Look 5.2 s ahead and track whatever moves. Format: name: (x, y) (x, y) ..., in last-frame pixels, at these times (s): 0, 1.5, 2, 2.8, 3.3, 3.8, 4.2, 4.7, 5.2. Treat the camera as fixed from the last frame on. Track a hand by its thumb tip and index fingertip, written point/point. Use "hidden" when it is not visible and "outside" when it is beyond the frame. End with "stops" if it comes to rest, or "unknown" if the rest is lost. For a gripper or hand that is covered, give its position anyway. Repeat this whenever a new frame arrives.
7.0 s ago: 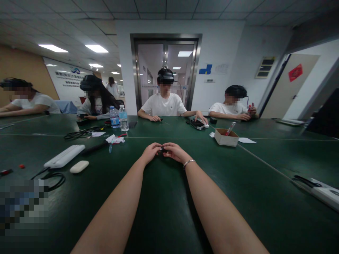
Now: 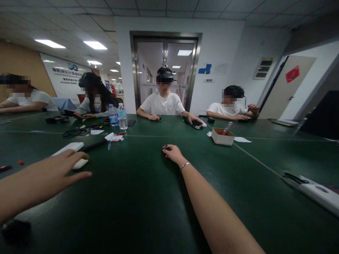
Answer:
left hand: (89, 168)/(87, 159) (161, 150)/(161, 148) (161, 148)/(161, 149) (161, 148)/(160, 151) (161, 145)/(159, 153) (161, 145)/(156, 154) (160, 144)/(156, 155) (162, 147)/(160, 148) (161, 148)/(160, 144)

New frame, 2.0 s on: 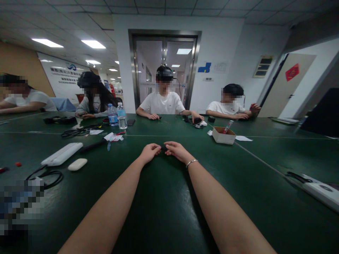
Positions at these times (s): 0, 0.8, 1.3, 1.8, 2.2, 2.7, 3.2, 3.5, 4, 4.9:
left hand: (162, 148)/(161, 148) (161, 148)/(161, 151) (161, 145)/(159, 153) (161, 144)/(157, 154) (160, 144)/(156, 155) (162, 147)/(160, 148) (161, 148)/(161, 144) stops

